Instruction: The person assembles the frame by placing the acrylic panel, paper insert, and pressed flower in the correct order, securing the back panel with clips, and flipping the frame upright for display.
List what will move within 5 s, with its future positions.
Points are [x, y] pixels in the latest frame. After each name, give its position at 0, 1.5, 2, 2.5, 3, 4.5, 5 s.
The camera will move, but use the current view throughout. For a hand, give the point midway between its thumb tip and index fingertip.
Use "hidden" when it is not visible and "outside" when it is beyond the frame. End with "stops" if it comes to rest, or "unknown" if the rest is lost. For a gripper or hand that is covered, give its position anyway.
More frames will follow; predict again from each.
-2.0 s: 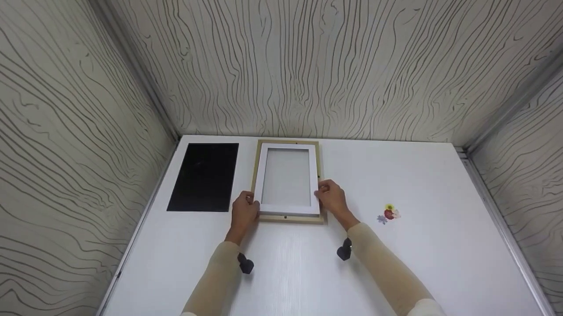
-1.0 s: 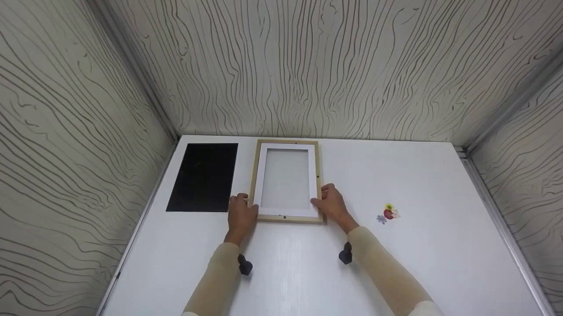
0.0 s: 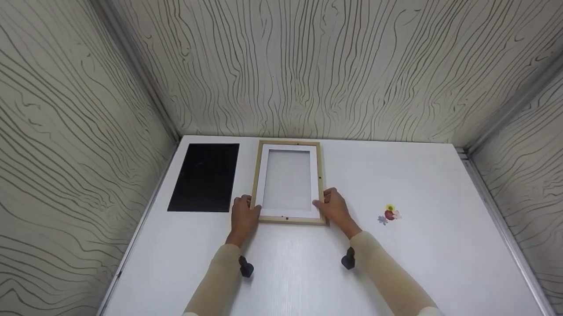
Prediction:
right hand: [326, 205] [380, 205] [407, 212] [406, 220] [406, 222] [405, 221] [407, 214]

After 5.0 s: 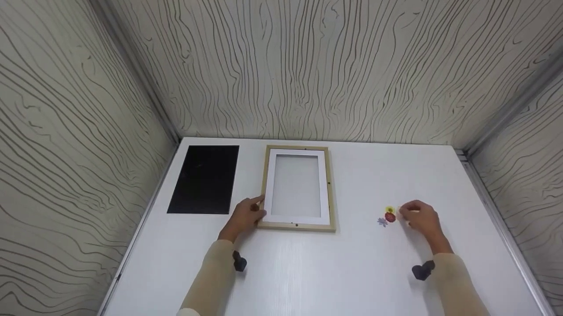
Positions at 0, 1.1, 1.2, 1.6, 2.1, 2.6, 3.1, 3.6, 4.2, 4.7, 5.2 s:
pale pink pressed flower: [399, 212] [385, 194] [382, 192] [368, 187] [353, 181] [339, 179] [326, 179] [312, 180] [305, 181] [301, 182] [297, 184]
right hand: [407, 216] [393, 199] [390, 198] [377, 194] [362, 188] [348, 185] [335, 186] [320, 186] [314, 187] [309, 189] [306, 190]

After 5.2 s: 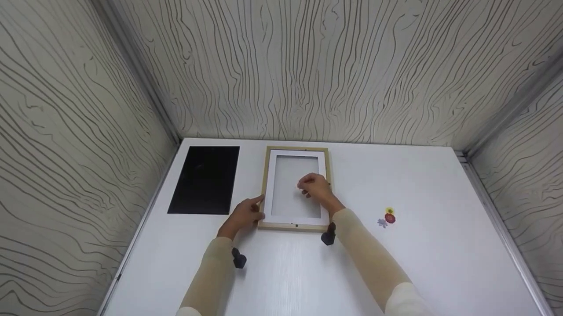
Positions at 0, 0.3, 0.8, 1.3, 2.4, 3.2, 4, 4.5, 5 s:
right hand: [306, 191] [305, 191] [301, 196] [300, 197] [310, 190] [332, 183] [368, 195] [385, 202] [395, 208]

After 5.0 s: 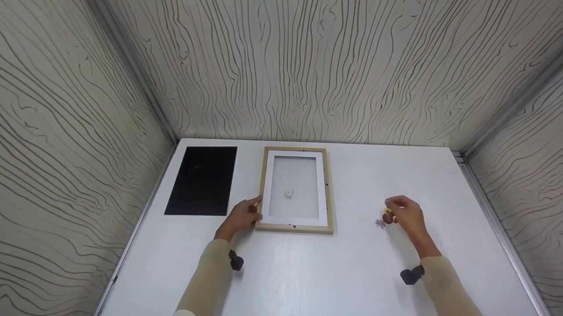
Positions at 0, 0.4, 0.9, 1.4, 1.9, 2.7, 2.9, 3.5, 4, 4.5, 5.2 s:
red pressed flower: [387, 219] [387, 219] [387, 219] [387, 218] [387, 218] [389, 218] [389, 218] [389, 216] [389, 213] [387, 203] [380, 191]
right hand: [393, 208] [393, 215] [400, 223] [395, 225] [395, 224] [398, 224] [398, 224] [398, 223] [397, 219] [395, 209] [387, 197]

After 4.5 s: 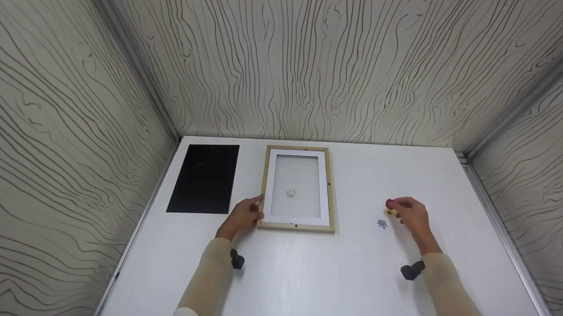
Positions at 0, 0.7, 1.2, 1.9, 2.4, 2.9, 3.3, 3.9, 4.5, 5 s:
red pressed flower: [390, 204] [382, 191] [373, 186] [361, 181] [347, 178] [336, 178] [329, 178] [320, 179] [315, 178] [310, 180]
right hand: [398, 209] [390, 197] [383, 192] [370, 188] [357, 184] [345, 184] [338, 184] [329, 185] [324, 185] [318, 187]

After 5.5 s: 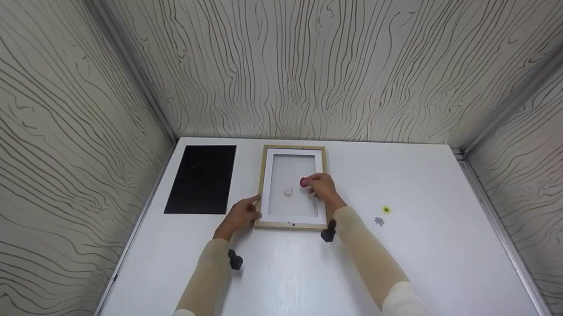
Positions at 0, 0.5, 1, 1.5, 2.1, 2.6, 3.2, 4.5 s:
right hand: [312, 188] [311, 190] [310, 191] [312, 190] [315, 187] [321, 186] [336, 183] [384, 191]

